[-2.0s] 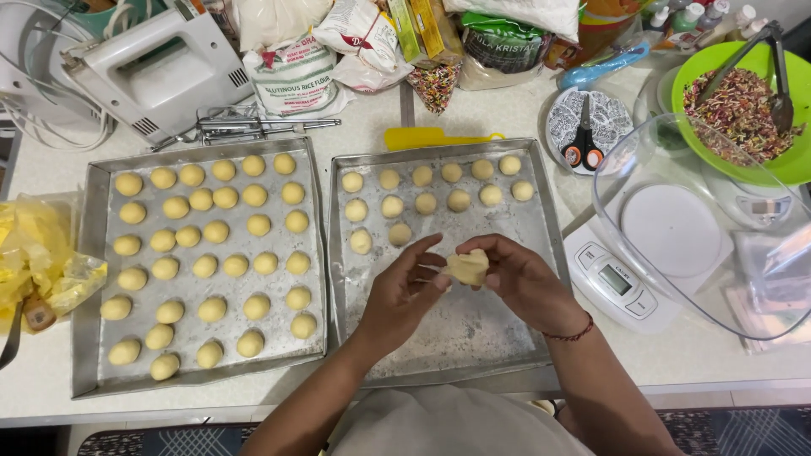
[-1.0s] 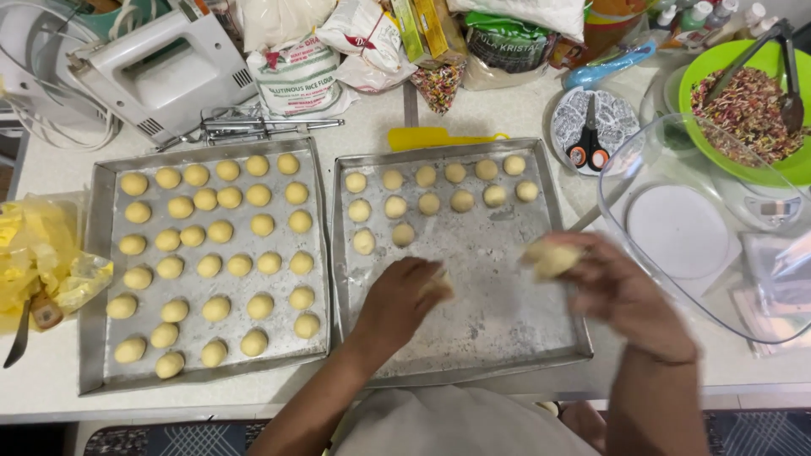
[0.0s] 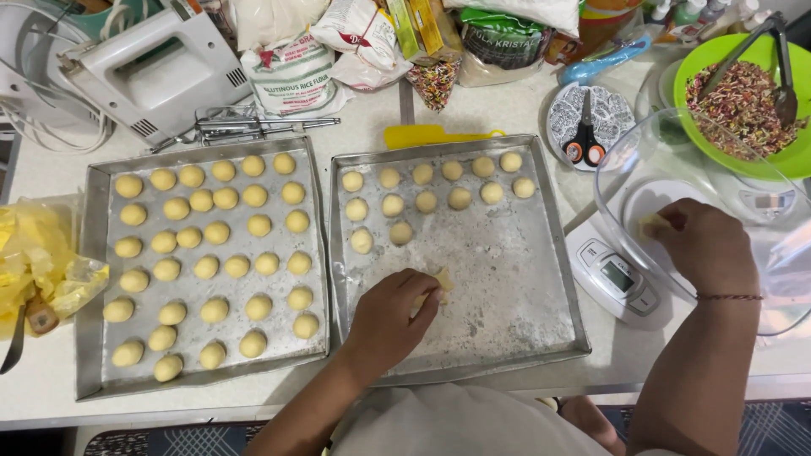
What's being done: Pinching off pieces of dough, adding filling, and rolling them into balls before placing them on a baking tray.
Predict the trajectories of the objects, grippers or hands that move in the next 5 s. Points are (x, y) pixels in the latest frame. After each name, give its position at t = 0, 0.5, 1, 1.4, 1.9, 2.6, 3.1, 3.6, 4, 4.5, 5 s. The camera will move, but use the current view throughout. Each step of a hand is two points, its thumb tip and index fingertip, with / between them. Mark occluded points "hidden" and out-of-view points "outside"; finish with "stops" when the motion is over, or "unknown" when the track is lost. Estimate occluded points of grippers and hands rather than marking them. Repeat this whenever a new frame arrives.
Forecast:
small yellow dough ball: (654, 225) (447, 237) (434, 239) (450, 228) (437, 246) (434, 231) (426, 251) (431, 235) (424, 245) (433, 235) (437, 247)
left hand: (435, 295)/(440, 296) (437, 219)/(460, 224) (427, 216)/(447, 213) (437, 227)/(445, 212) (426, 224)/(447, 225) (420, 215)/(443, 217) (437, 235)/(426, 199) (421, 217)/(439, 213) (442, 243)/(428, 205) (423, 219)/(444, 218) (441, 238)/(444, 217)
right hand: (650, 225)/(659, 223) (448, 242)/(451, 223) (425, 251)/(439, 236) (455, 226)/(450, 213) (434, 248)/(438, 248) (434, 241)/(440, 212) (426, 266)/(421, 230) (435, 236)/(435, 217) (429, 261)/(427, 231) (437, 240)/(436, 219) (441, 248)/(445, 242)

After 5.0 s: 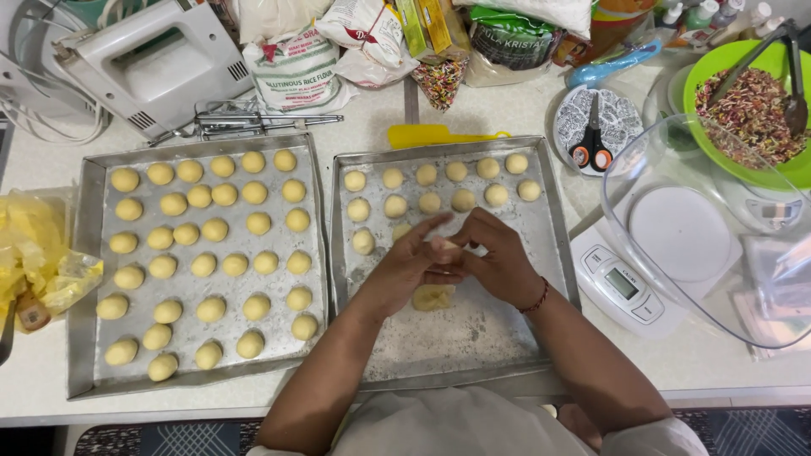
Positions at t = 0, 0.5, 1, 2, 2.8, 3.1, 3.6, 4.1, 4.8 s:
small yellow dough ball: (442, 250) (433, 241) (449, 245) (439, 239) (445, 229) (441, 228) (442, 238) (441, 245) (433, 240)
left hand: (447, 241)/(449, 218) (435, 228)/(452, 222) (444, 228)/(459, 220) (424, 221)/(452, 221) (422, 227)/(439, 195) (435, 227)/(445, 209) (440, 226)/(452, 216) (439, 226)/(453, 218) (455, 243)/(454, 226)
right hand: (446, 250)/(451, 245) (444, 243)/(448, 237) (455, 236)/(445, 218) (449, 238)/(446, 215) (445, 232)/(452, 214) (461, 226)/(457, 206) (445, 248)/(439, 220) (436, 260)/(434, 223) (450, 247)/(442, 230)

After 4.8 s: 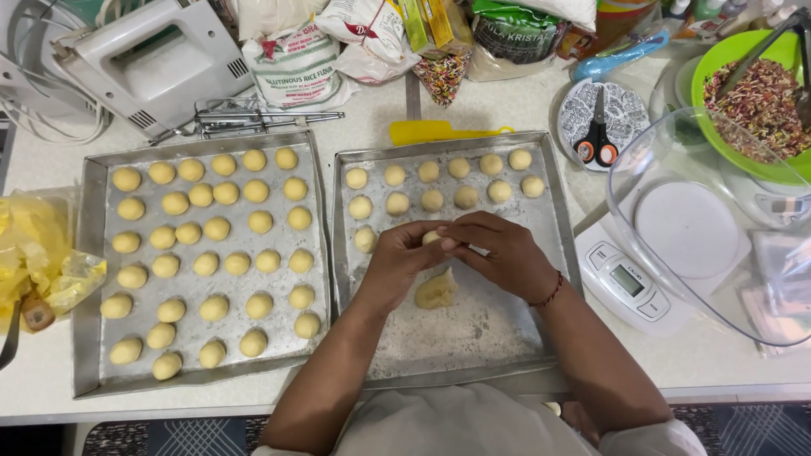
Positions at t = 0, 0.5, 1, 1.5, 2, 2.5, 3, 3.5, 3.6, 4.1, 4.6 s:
small yellow dough ball: (433, 238) (437, 241) (421, 225) (417, 232) (425, 237) (435, 225) (422, 247) hidden hidden hidden hidden
left hand: (455, 241)/(454, 224) (460, 245)/(456, 231) (430, 223)/(417, 195) (424, 228)/(427, 196) (432, 240)/(435, 203) (422, 219)/(440, 201) (384, 202)/(432, 193) (419, 241)/(451, 197) (379, 247)/(446, 186) (376, 206)/(419, 160) (402, 168)/(455, 146)
right hand: (450, 246)/(442, 228) (457, 245)/(453, 237) (467, 271)/(453, 249) (436, 297)/(443, 291) (443, 242)/(438, 239) (458, 219)/(448, 197) (432, 249)/(435, 228) (425, 259)/(410, 203) (395, 308)/(380, 240) (438, 210)/(424, 147) (431, 204)/(419, 149)

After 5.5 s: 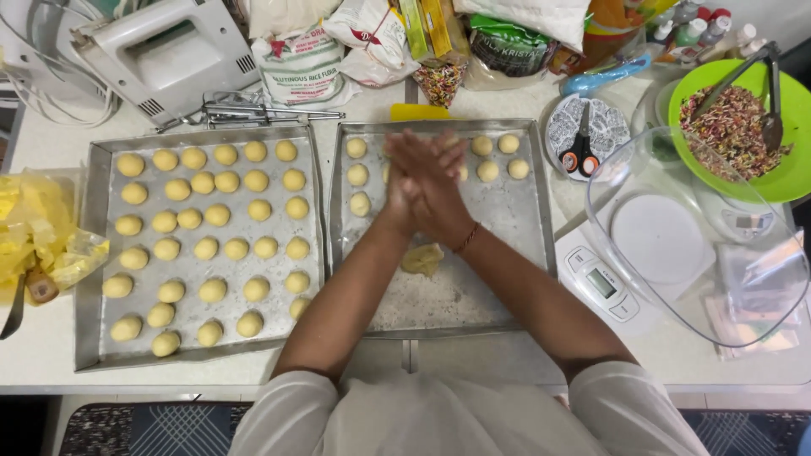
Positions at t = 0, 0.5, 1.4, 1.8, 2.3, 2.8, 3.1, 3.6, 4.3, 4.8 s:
small yellow dough ball: hidden hidden hidden hidden hidden hidden (427, 169) (409, 175) (431, 193) (428, 201)
left hand: (383, 136)/(435, 127) (376, 148)/(437, 129) (362, 132)/(426, 120) (379, 141)/(443, 131) (383, 143)/(443, 132) (359, 126)/(426, 113) (364, 130)/(427, 119) (361, 137)/(428, 123) (338, 128)/(388, 115) (344, 127)/(386, 121)
right hand: (402, 182)/(389, 143) (397, 198)/(386, 161) (400, 204)/(387, 174) (407, 195)/(396, 161) (403, 191)/(392, 158) (405, 196)/(391, 166) (420, 177)/(422, 140) (422, 185)/(415, 159) (427, 201)/(434, 180) (435, 199)/(432, 190)

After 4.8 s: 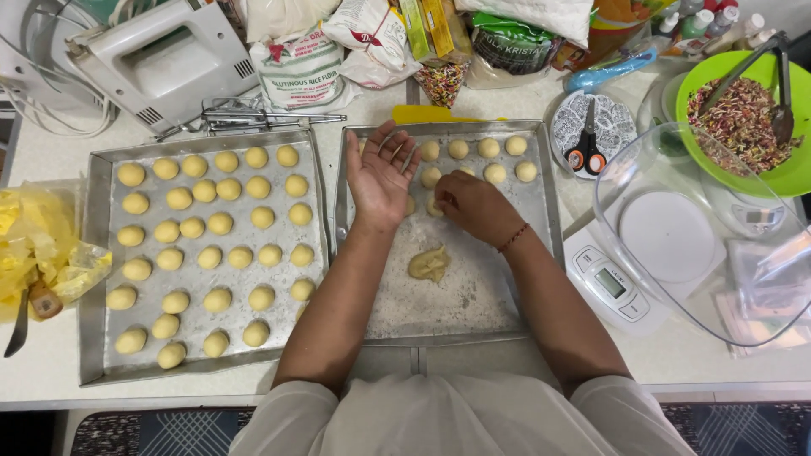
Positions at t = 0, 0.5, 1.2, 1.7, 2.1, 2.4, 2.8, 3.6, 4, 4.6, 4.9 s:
yellow dough lump: (428, 265) (425, 265) (460, 185) (451, 173) (457, 176) (453, 173) (479, 216) (445, 270) stops
small yellow dough piece: hidden hidden hidden hidden (495, 181) (571, 176) (674, 175) (652, 197) (439, 191) (437, 204) (453, 196)
left hand: (348, 133)/(390, 124) (353, 133)/(391, 126) (428, 142)/(443, 148) (462, 171)/(461, 158) (473, 183)/(473, 169) (470, 177)/(471, 165) (474, 220)/(496, 206) (487, 215)/(492, 205) (432, 177)/(458, 177) (427, 175)/(445, 179) (443, 184)/(461, 192)
right hand: (441, 202)/(438, 192) (435, 266)/(426, 241) (466, 194)/(461, 175) (458, 175)/(459, 160) (492, 186)/(490, 171) (578, 191)/(560, 160) (661, 184)/(724, 187) (631, 212)/(655, 190) (450, 206)/(446, 174) (434, 212)/(448, 179) (460, 187)/(455, 168)

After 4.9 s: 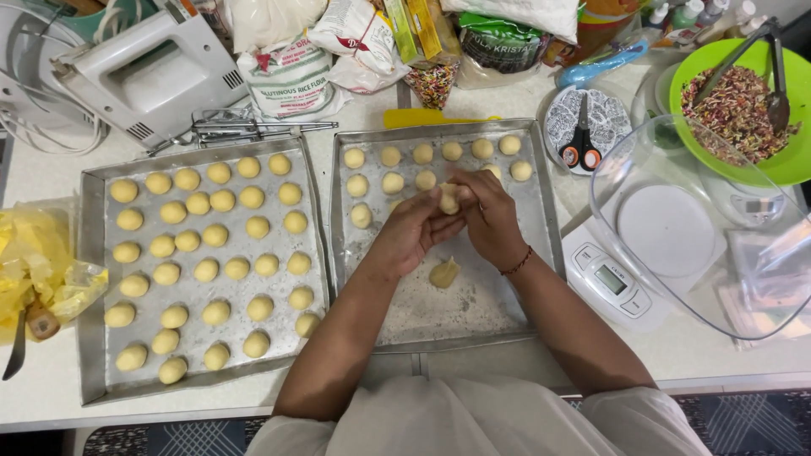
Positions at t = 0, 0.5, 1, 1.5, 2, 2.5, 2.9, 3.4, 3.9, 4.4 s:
small yellow dough piece: (449, 199) (434, 210) (438, 193) (427, 216) (441, 212) (432, 202) (431, 208) (437, 195) (445, 207) (441, 207)
left hand: (438, 187)/(457, 194) (430, 185)/(446, 184) (432, 182)/(450, 191) (422, 178)/(444, 174) (441, 192)/(417, 162) (423, 178)/(447, 185) (447, 201)/(438, 178) (429, 184)/(446, 188) (443, 195)/(448, 184) (435, 188)/(451, 191)
right hand: (455, 189)/(449, 171) (419, 220)/(437, 207) (445, 196)/(452, 171) (415, 226)/(432, 218) (428, 223)/(434, 212) (438, 205)/(438, 199) (429, 223)/(435, 199) (446, 197)/(444, 187) (450, 203)/(448, 193) (449, 198)/(446, 196)

